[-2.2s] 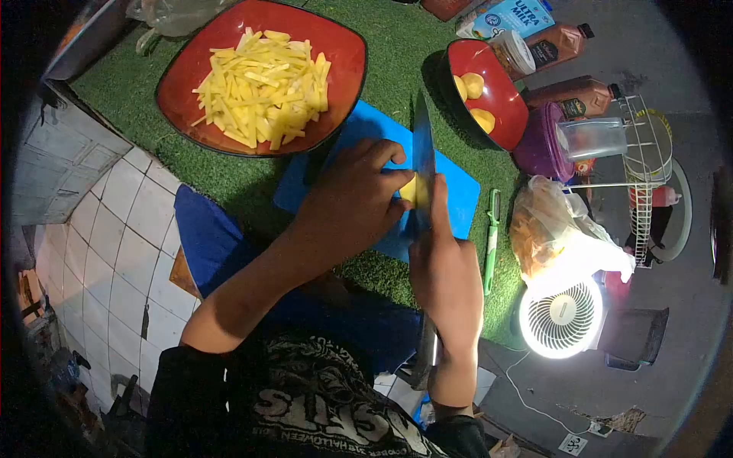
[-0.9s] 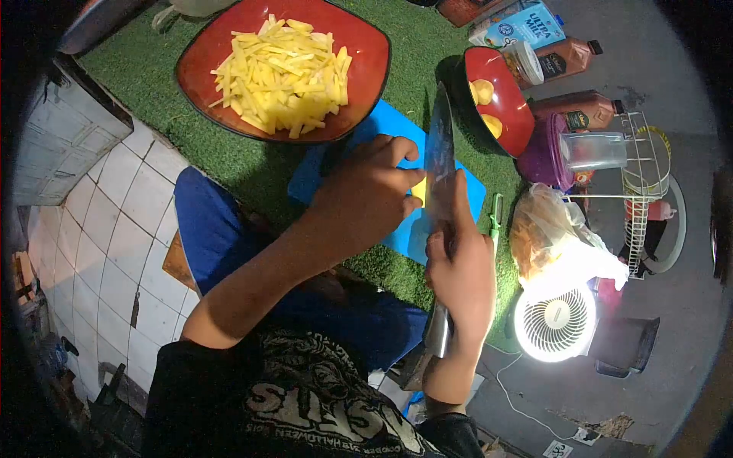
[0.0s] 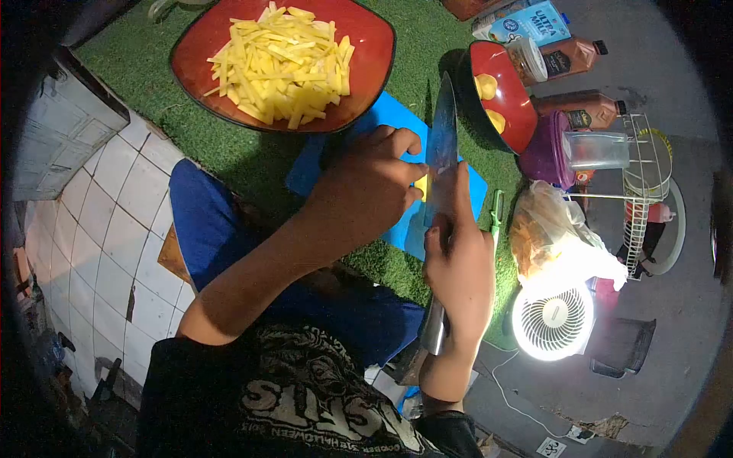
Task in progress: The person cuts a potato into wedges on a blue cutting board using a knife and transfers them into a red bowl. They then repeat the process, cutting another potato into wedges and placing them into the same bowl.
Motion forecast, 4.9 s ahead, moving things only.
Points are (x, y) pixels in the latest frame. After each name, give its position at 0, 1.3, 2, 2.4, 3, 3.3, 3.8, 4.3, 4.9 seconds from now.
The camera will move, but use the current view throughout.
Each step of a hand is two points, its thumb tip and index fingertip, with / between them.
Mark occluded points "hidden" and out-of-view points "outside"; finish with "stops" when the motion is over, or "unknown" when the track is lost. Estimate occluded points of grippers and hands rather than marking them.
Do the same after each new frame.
large steel kitchen knife: (442, 180) (440, 170) (443, 187) (438, 189) (442, 184) (439, 185) (467, 190) (494, 240) (480, 250)
yellow potato piece: (421, 184) (424, 185) (423, 188) (423, 186) (422, 185) (421, 185) (425, 187) (414, 138) (387, 43)
left hand: (412, 198)/(421, 173) (410, 195)/(416, 175) (411, 197)/(419, 176) (409, 197)/(419, 178) (410, 197)/(415, 179) (409, 195)/(413, 181) (415, 198)/(424, 180) (421, 196)/(421, 185) (391, 47)/(383, 24)
right hand: (432, 231)/(469, 162) (431, 213)/(462, 152) (438, 241)/(472, 169) (427, 241)/(463, 172) (435, 232)/(466, 168) (429, 236)/(463, 174) (457, 237)/(492, 176) (480, 287)/(517, 234) (465, 299)/(498, 250)

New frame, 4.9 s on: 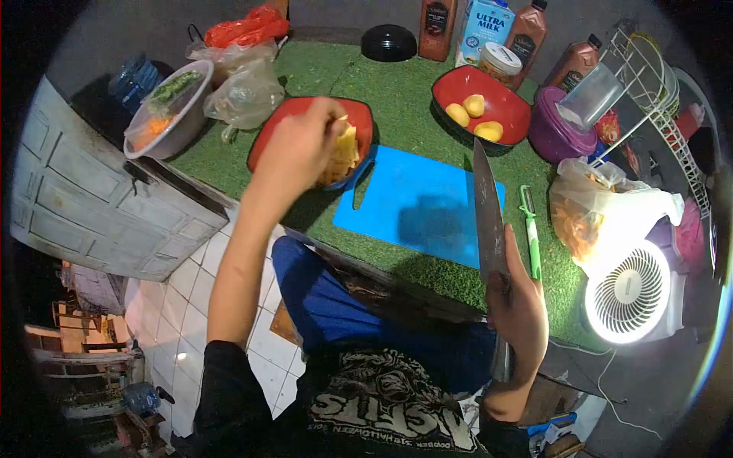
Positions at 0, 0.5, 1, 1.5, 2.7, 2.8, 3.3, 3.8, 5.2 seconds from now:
large steel kitchen knife: (490, 235) (415, 187) (372, 151) (365, 153) (360, 155) (359, 157) (346, 172) (367, 188) (455, 193)
small bunch of potato strips: hidden hidden (386, 148) (373, 146) (368, 147) (366, 150) (358, 135) (305, 98) (281, 111)
left hand: (343, 125)/(335, 115) (287, 136)/(291, 124) (321, 169)/(340, 130) (322, 159)/(332, 133) (348, 161)/(360, 129) (351, 166)/(365, 135) (355, 146)/(358, 131) (306, 111)/(303, 102) (281, 118)/(288, 107)
right hand: (493, 284)/(507, 229) (435, 238)/(434, 178) (387, 199)/(434, 109) (376, 200)/(419, 100) (370, 196)/(416, 99) (368, 197)/(411, 94) (371, 203)/(383, 110) (405, 232)/(436, 133) (475, 251)/(543, 175)

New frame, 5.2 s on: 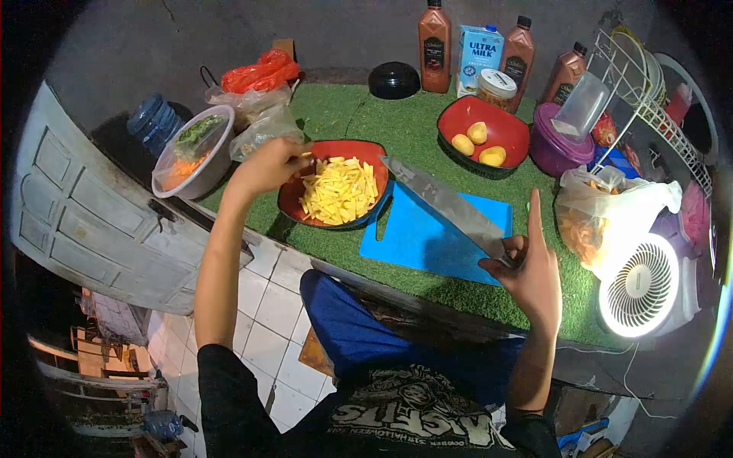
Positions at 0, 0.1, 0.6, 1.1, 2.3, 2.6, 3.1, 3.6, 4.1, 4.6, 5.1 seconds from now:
large steel kitchen knife: (464, 218) (464, 218) (458, 221) (470, 226) (566, 270) (556, 269) (497, 252) (470, 250) (461, 235) (462, 230) (463, 244)
small bunch of potato strips: (305, 156) (305, 159) (314, 168) hidden hidden hidden hidden hidden hidden hidden hidden
peeled potato: (463, 144) (463, 144) (463, 144) (463, 144) (464, 146) (477, 138) (455, 227) (451, 227) (454, 226) (458, 223) (449, 220)
left hand: (305, 162)/(310, 151) (305, 165)/(305, 159) (315, 164)/(314, 158) (313, 185)/(323, 172) (466, 155)/(461, 142) (467, 153)/(487, 131) (450, 246)/(458, 201) (451, 236)/(449, 211) (449, 236)/(451, 214) (451, 238)/(453, 220) (449, 236)/(451, 206)
right hand: (486, 267)/(540, 192) (485, 269)/(538, 193) (484, 271)/(535, 196) (490, 276)/(541, 204) (563, 306)/(574, 279) (553, 306)/(565, 276) (494, 306)/(513, 251) (460, 306)/(489, 247) (447, 302)/(468, 250) (450, 277)/(467, 238) (461, 295)/(466, 279)

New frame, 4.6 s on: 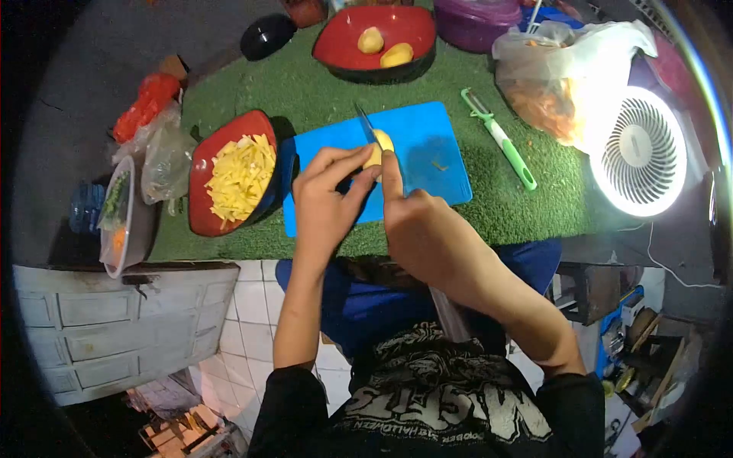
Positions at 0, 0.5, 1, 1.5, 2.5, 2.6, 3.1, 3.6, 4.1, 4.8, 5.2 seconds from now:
large steel kitchen knife: (383, 158) (393, 173) (428, 192) (425, 186) (413, 167) (408, 168) (409, 155) (411, 166) (409, 161) (388, 141) (401, 153)
peeled potato: (377, 151) (364, 152) hidden hidden (351, 167) stops
peeled potato half: hidden (389, 148) (398, 160) (383, 173) (390, 169) stops
left hand: (374, 173)/(367, 150) (372, 172)/(355, 135) (409, 178)/(401, 134) (393, 188)/(392, 150) (389, 187)/(376, 156) (394, 186)/(376, 155) (390, 188)/(374, 156) (389, 189)/(374, 156) (382, 189)/(374, 155) stops
right hand: (392, 220)/(393, 165) (417, 236)/(416, 213) (437, 245)/(416, 199) (436, 246)/(421, 197) (433, 253)/(433, 177) (425, 250)/(426, 185) (434, 235)/(429, 157) (442, 251)/(428, 166) (435, 231)/(421, 156) (417, 214)/(396, 139) (429, 237)/(422, 148)

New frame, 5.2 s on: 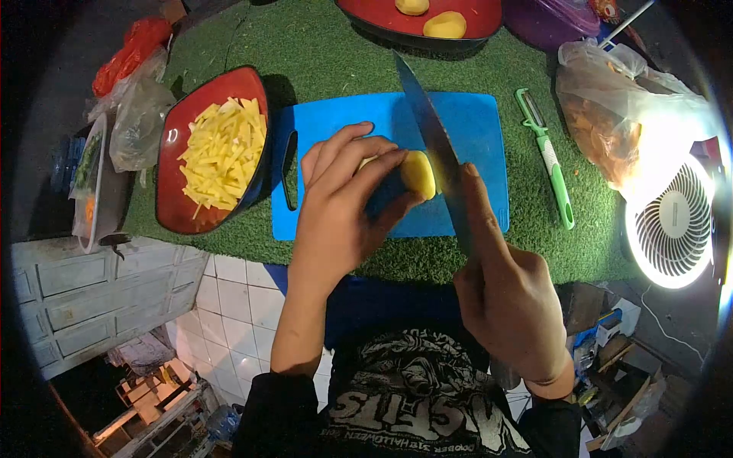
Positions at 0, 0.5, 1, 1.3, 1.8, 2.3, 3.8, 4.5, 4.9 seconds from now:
large steel kitchen knife: (446, 166) (424, 150) (435, 174) (427, 171) (440, 189) (434, 195) (477, 218) (500, 225) (535, 241)
left hand: (404, 201)/(399, 156) (401, 202)/(395, 160) (404, 198)/(396, 160) (403, 200)/(396, 156) (409, 200)/(394, 153) (405, 197)/(393, 162) (411, 201)/(443, 155) (423, 180)/(474, 149) (480, 246)/(554, 220)
right hand: (458, 281)/(478, 168) (445, 246)/(441, 158) (449, 276)/(465, 167) (458, 277)/(446, 175) (464, 282)/(471, 186) (460, 298)/(464, 192) (475, 278)/(541, 182) (493, 286)/(560, 188) (516, 298)/(597, 207)

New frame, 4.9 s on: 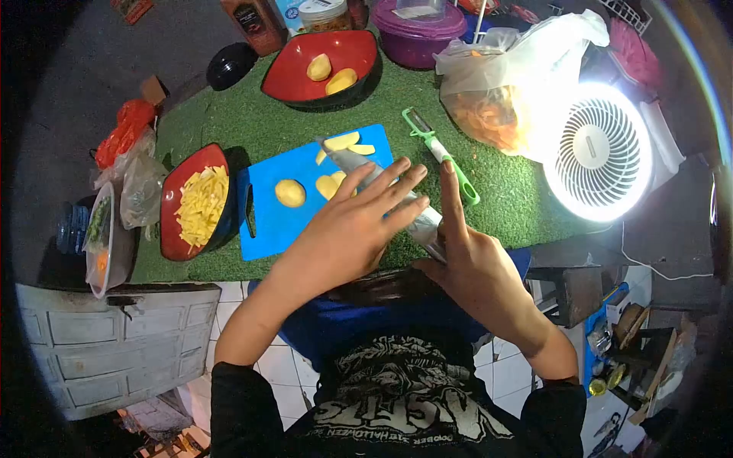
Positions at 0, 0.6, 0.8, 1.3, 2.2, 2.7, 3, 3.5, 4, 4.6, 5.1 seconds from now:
large steel kitchen knife: (410, 212) (414, 216) (403, 229) (405, 230) (415, 249) (357, 233) (319, 210) (308, 196) (303, 187) (296, 185) (294, 185)
left hand: (374, 230)/(425, 192) (359, 183)/(398, 155) (369, 165)/(406, 148) (344, 169)/(382, 159) (306, 185)/(340, 166) (289, 206)/(269, 180) (293, 204)/(279, 180) stops
right hand: (424, 267)/(450, 166) (431, 276)/(455, 176) (421, 288)/(438, 190) (426, 281)/(443, 197) (442, 315)/(460, 221) (402, 302)/(379, 230) (353, 276)/(335, 200) (343, 266)/(321, 199) (338, 252)/(320, 186) (327, 247)/(307, 188) (325, 230)/(308, 186)

